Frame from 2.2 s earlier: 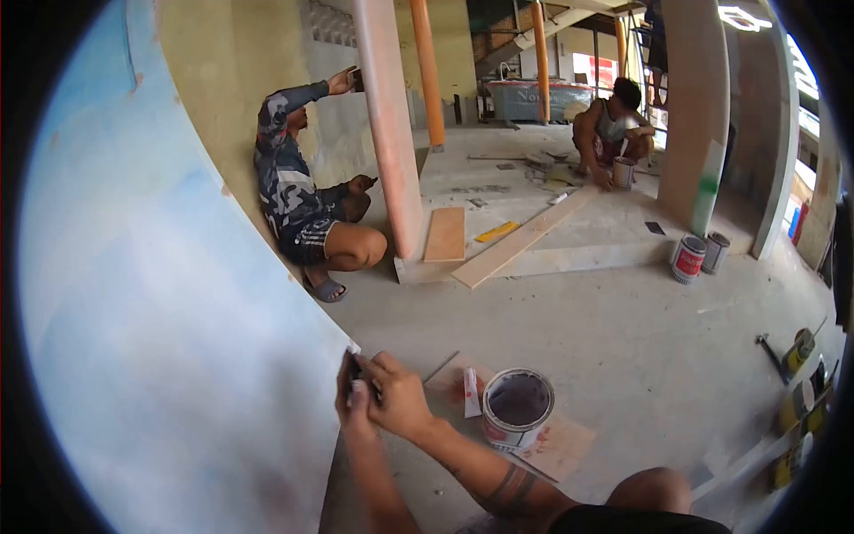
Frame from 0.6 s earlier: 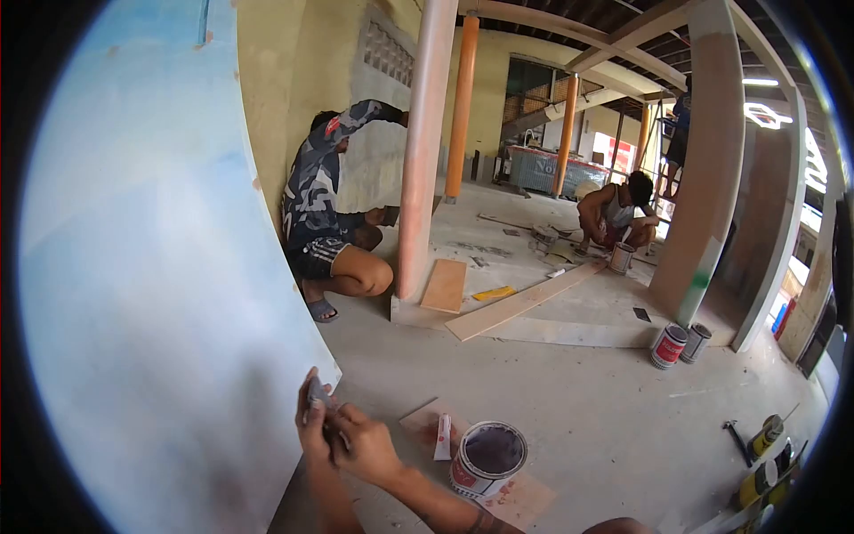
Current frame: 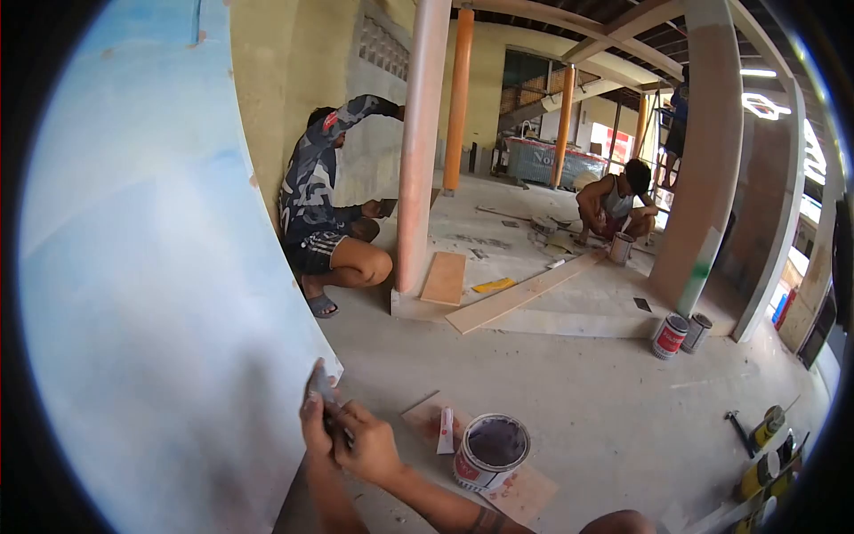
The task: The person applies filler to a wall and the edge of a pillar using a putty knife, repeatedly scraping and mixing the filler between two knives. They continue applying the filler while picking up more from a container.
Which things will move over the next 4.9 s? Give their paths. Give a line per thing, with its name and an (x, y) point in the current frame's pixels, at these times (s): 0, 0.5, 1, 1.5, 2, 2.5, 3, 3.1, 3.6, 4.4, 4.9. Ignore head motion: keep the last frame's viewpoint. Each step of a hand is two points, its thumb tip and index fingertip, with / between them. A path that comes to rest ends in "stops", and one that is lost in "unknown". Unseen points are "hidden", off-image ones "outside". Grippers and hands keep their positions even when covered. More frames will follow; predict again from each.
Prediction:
dark metal putty knife: (319, 386) (323, 390) (315, 392) (314, 389) (315, 384) (309, 392) (332, 403) (323, 407) (392, 421) (407, 424) (414, 427)
gray metal putty knife: (339, 422) (335, 425) (327, 432) (328, 433) (337, 424) (331, 429) (361, 395) (379, 379) (454, 363) (415, 378) (450, 376)
left hand: (310, 395)/(321, 368) (311, 395)/(322, 369) (296, 391)/(301, 368) (300, 391)/(308, 364) (309, 393)/(308, 360) (296, 397)/(299, 367) (309, 398)/(320, 371) (296, 398)/(309, 373) (366, 401)/(381, 398) (387, 399)/(394, 397) (395, 402)/(402, 402)
right hand: (339, 431)/(330, 405) (338, 438)/(328, 406) (331, 443)/(321, 412) (334, 445)/(324, 414) (342, 433)/(329, 404) (337, 438)/(322, 411) (365, 399)/(359, 379) (379, 383)/(378, 369) (457, 344)/(444, 360) (413, 373)/(399, 389) (442, 367)/(436, 384)

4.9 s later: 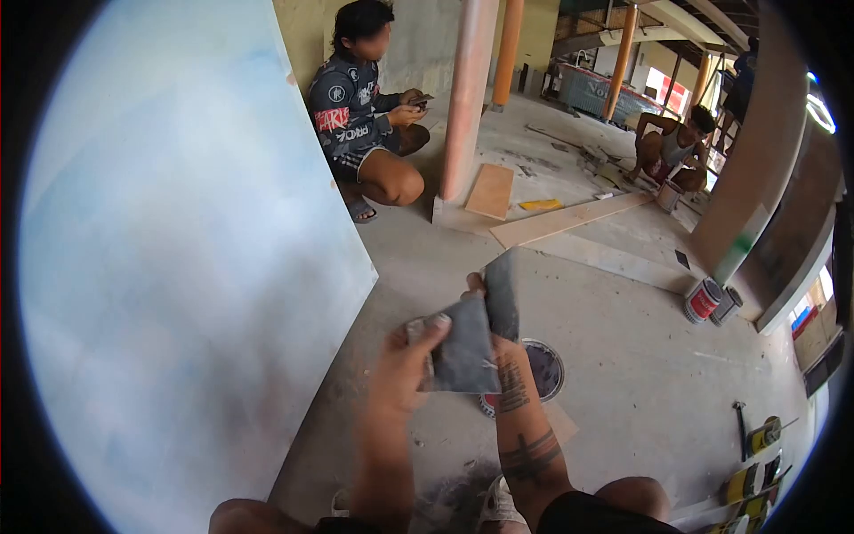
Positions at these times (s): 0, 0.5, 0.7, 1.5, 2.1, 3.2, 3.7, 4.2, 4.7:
dark metal putty knife: (456, 348) (429, 339) (446, 345) (415, 341) (415, 338) (425, 343) (420, 344) (411, 343) (381, 362)
gray metal putty knife: (502, 294) (504, 314) (474, 314) (455, 322) (470, 296) (445, 315) (439, 315) (432, 319) (412, 340)
left hand: (440, 318)/(446, 319) (410, 309)/(419, 308) (425, 314)/(430, 318) (406, 297)/(435, 314) (405, 303)/(417, 339) (405, 317)/(436, 333) (404, 307)/(431, 323) (400, 305)/(426, 323) (397, 337)/(405, 331)
right hand: (494, 282)/(484, 301) (494, 285)/(484, 312) (452, 319)/(443, 306) (466, 285)/(460, 300) (481, 268)/(474, 274) (458, 285)/(455, 289) (446, 292)/(450, 298) (439, 297)/(441, 300) (418, 322)/(423, 321)

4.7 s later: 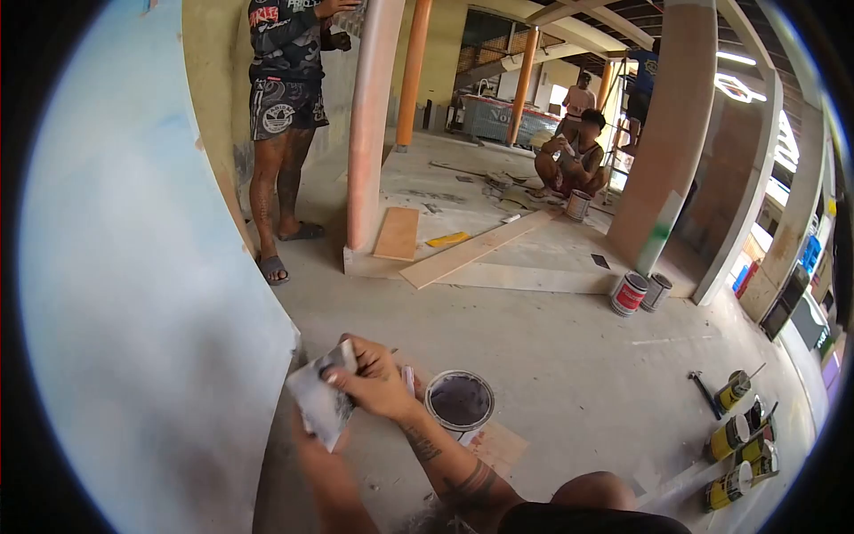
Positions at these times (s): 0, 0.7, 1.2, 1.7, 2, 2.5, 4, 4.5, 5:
dark metal putty knife: (310, 415) (318, 405) (293, 370) (326, 370) (325, 372) (293, 373) (281, 366) (296, 379) (286, 377)
gray metal putty knife: (324, 390) (343, 356) (371, 326) (376, 316) (359, 316) (334, 340) (326, 361) (366, 332) (336, 381)
left hand: (319, 390)/(326, 383) (311, 383)/(332, 389) (257, 357)/(276, 351) (285, 366)/(303, 358) (292, 366)/(305, 361) (260, 369)/(272, 371) (282, 364)/(281, 368) (280, 361)/(286, 370) (257, 358)/(267, 369)
right hand: (326, 373)/(332, 371) (352, 332)/(349, 329) (391, 305)/(382, 303) (411, 309)/(397, 301) (388, 315)/(383, 294) (350, 354)/(346, 314) (339, 349)/(335, 346) (379, 319)/(373, 315) (340, 369)/(335, 367)

